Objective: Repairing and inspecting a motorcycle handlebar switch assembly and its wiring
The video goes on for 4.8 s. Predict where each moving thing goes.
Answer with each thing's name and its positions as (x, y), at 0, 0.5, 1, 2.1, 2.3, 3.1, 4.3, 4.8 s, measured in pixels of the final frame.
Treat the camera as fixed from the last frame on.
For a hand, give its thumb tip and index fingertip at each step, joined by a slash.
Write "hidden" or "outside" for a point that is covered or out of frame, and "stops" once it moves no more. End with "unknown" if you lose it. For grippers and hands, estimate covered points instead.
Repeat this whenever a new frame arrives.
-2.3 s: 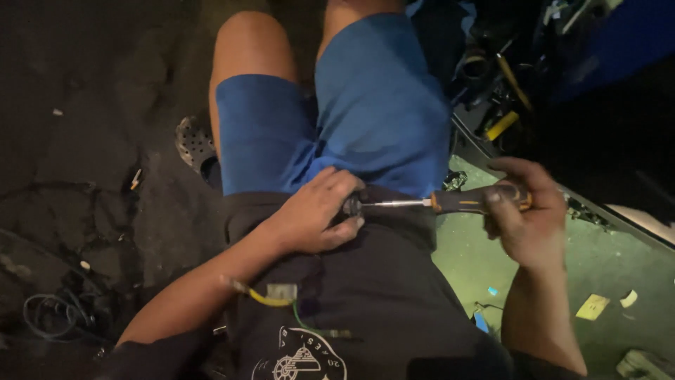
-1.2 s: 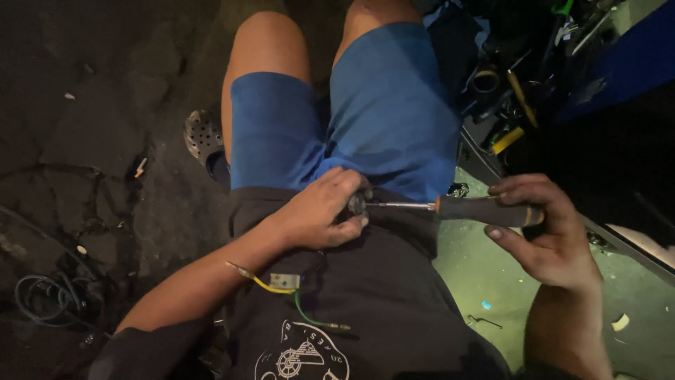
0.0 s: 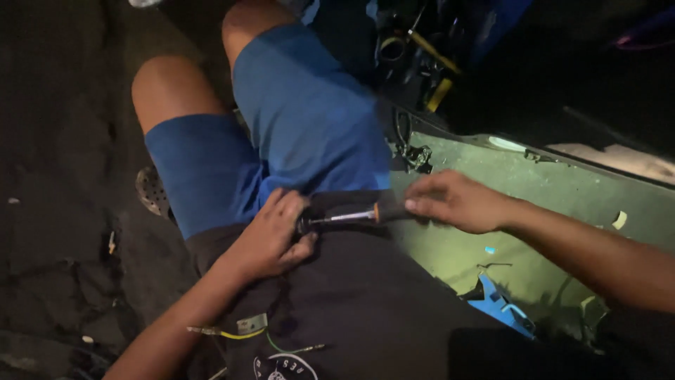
black handlebar switch assembly with wiring: (303, 223) (296, 214) (268, 176) (279, 166) (284, 164) (316, 208) (325, 207) (323, 208)
black and orange screwdriver: (382, 212) (465, 72) (441, 73) stops
blue-handled screwdriver: hidden hidden hidden hidden (433, 48) (445, 216) (434, 206) (432, 204)
left hand: (313, 238)/(311, 208) (316, 241)/(306, 196) (292, 198)/(271, 159) (302, 178)/(288, 154) (308, 180)/(296, 150) (332, 225)/(335, 196) (336, 219)/(328, 190) (336, 219)/(329, 189)
right hand: (414, 205)/(409, 211) (450, 87)/(478, 77) (409, 84)/(414, 88) (411, 53)/(407, 68) (446, 46)/(422, 48) (491, 240)/(490, 209) (483, 214)/(475, 198) (483, 214)/(473, 190)

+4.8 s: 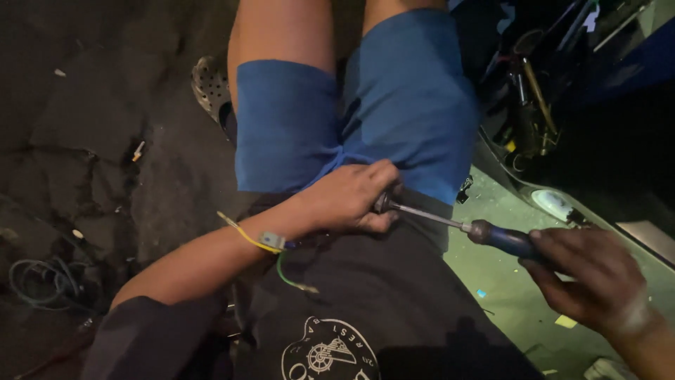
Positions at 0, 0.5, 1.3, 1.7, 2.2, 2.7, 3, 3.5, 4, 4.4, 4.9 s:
black handlebar switch assembly with wiring: (381, 203) (385, 201) (387, 197) (358, 150) (365, 160) (364, 170) (363, 215) (357, 177) (358, 193) (368, 217) (371, 225)
blue-handled screwdriver: (485, 232) (494, 229) (494, 224) (462, 197) (416, 186) (411, 193) (419, 190) (431, 185) (442, 181) (442, 181) hidden
left hand: (390, 218)/(393, 186) (392, 217)/(397, 186) (393, 213)/(398, 185) (327, 93)/(374, 117) (311, 100)/(375, 128) (380, 181)/(367, 127) (368, 270)/(389, 187) (312, 204)/(357, 137) (363, 244)/(367, 155) (364, 267)/(382, 192) (350, 253)/(381, 221)
right hand: (534, 259)/(539, 233) (594, 236)/(567, 233) (564, 249)/(563, 222) (510, 203)/(503, 191) (356, 220)/(395, 134) (356, 202)/(375, 173) (361, 263)/(379, 204) (396, 164)/(404, 184) (380, 217)/(381, 210) (384, 245)/(386, 194) (398, 247)/(397, 187)

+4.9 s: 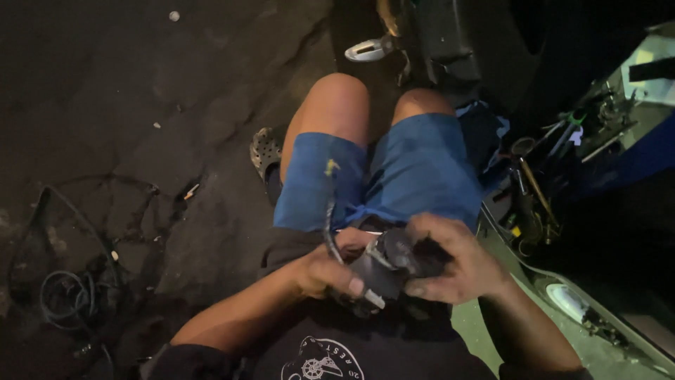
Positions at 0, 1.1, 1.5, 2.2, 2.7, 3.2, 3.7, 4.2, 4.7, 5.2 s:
black handlebar switch assembly with wiring: (383, 269) (382, 252) (357, 253) (355, 256) (350, 258) (350, 259) (326, 240) (375, 263) (381, 263) (368, 285)
blue-handled screwdriver: hidden hidden (427, 235) (454, 276) (449, 267) (446, 264) (448, 232) (368, 228) stops
left hand: (365, 290)/(391, 266) (378, 294)/(391, 226) (354, 282)/(364, 229) (345, 266)/(360, 238) (346, 270)/(358, 244) (344, 273)/(356, 240) (319, 249)/(330, 218) (383, 291)/(384, 239) (378, 282)/(388, 247) (366, 247)/(382, 247)
right hand: (406, 292)/(406, 239) (398, 278)/(397, 217) (454, 260)/(453, 228) (481, 304)/(473, 267) (480, 267)/(481, 267) (478, 281)/(464, 256) (473, 262)/(474, 228) (375, 304)/(383, 242) (378, 286)/(382, 231) (403, 301)/(387, 233)

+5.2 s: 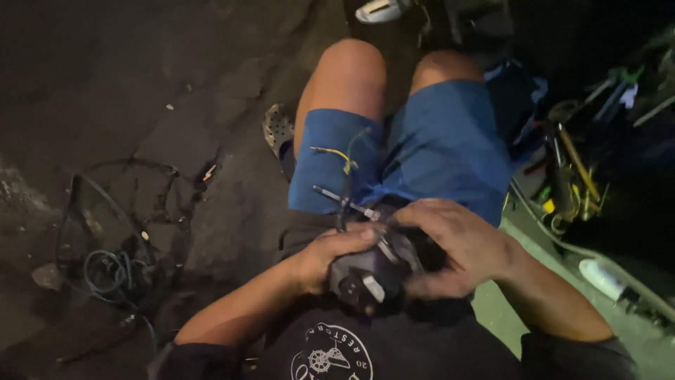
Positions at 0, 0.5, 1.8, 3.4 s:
black handlebar switch assembly with wiring: (371, 272) (387, 288) (388, 298) (368, 267)
left hand: (371, 233)/(388, 233) (393, 242)/(403, 267) (381, 260)/(409, 270) unknown
right hand: (407, 291)/(392, 219) (409, 307)/(417, 256) (436, 329)/(412, 249) (377, 284)/(373, 256)

